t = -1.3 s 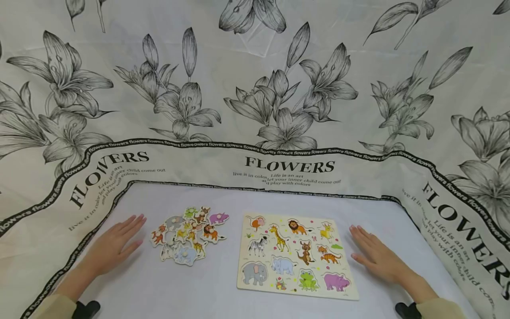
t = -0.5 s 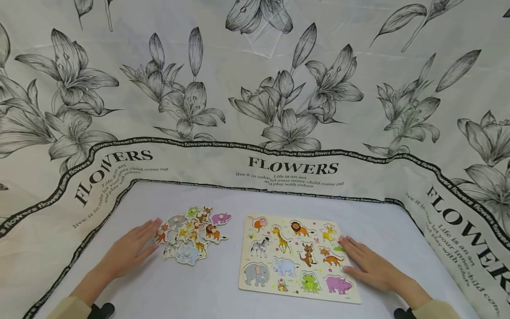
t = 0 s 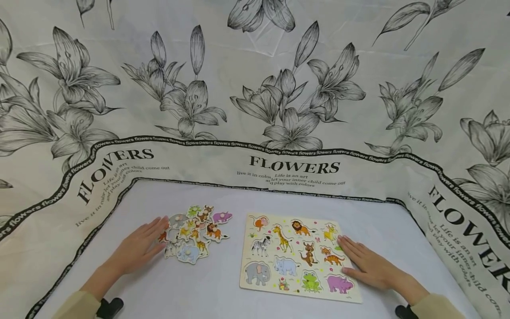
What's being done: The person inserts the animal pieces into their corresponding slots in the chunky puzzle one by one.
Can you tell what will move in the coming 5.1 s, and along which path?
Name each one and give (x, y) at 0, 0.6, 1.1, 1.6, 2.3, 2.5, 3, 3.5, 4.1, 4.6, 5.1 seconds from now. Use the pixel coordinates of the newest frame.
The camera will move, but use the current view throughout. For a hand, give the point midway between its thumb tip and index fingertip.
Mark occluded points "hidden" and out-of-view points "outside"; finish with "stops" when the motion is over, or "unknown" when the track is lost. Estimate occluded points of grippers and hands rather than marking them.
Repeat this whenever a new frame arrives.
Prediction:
left hand: (177, 231) (188, 229) (194, 229) (195, 229) stops

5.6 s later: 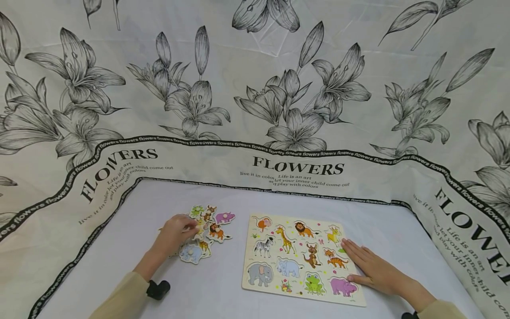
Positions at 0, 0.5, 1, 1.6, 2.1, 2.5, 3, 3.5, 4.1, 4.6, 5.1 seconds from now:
yellow animal puzzle piece: (198, 227) (205, 227) (219, 226) (233, 228) (254, 226) (269, 227) (284, 226) (296, 227) (308, 227) (314, 227) (320, 226)
left hand: (207, 227) (216, 227) (228, 227) (243, 228) (262, 227) (277, 228) (291, 228) (303, 228) (314, 227) (319, 228) (326, 226)

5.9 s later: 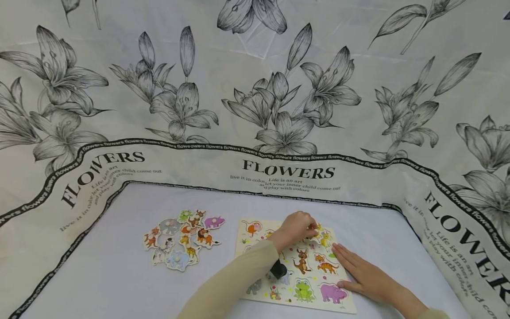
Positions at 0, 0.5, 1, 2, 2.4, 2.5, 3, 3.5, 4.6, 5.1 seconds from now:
yellow animal puzzle piece: (318, 232) (323, 236) (325, 238) stops
left hand: (324, 231) (329, 233) (333, 236) (334, 238) (333, 238) (333, 239) (331, 240) (330, 239) (318, 225) (306, 222)

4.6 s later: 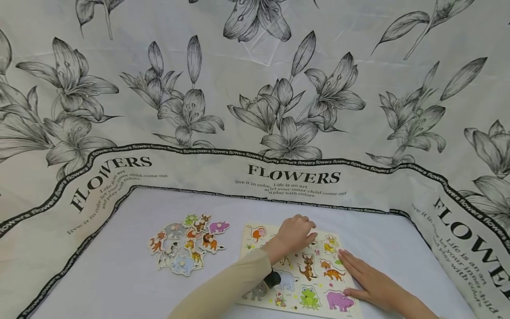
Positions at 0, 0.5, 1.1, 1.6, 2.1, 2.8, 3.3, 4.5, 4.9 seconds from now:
left hand: (323, 230) (311, 226) (295, 222) (279, 220) (267, 218) (245, 218) (229, 219) (220, 238) (220, 239)

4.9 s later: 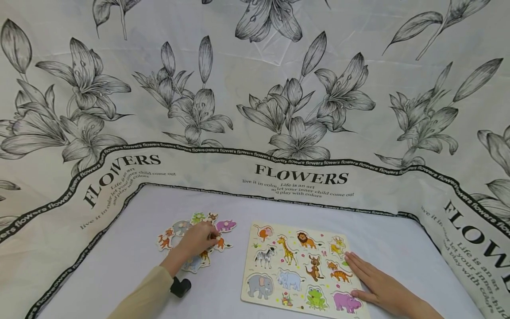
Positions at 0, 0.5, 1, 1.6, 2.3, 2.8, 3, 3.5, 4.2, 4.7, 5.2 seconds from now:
lion puzzle piece: (218, 241) (221, 241) (228, 243) (239, 242) (253, 240) (266, 237) (273, 236) (284, 235) (298, 234) (306, 236) (310, 238)
left hand: (227, 238) (229, 240) (236, 241) (247, 240) (259, 237) (273, 235) (279, 234) (291, 233) (304, 232) (312, 233) (317, 236)

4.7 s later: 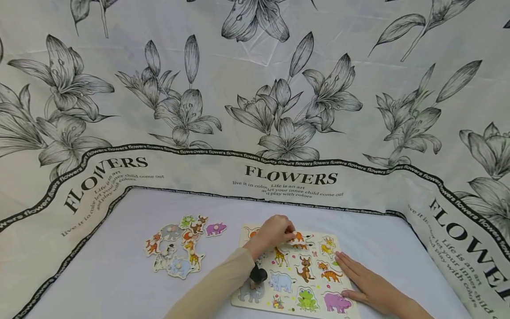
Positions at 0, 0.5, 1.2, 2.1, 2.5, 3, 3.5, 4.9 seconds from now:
left hand: (302, 233) (307, 236) (307, 238) (309, 238) (308, 239) (306, 239) (306, 237) (274, 225)

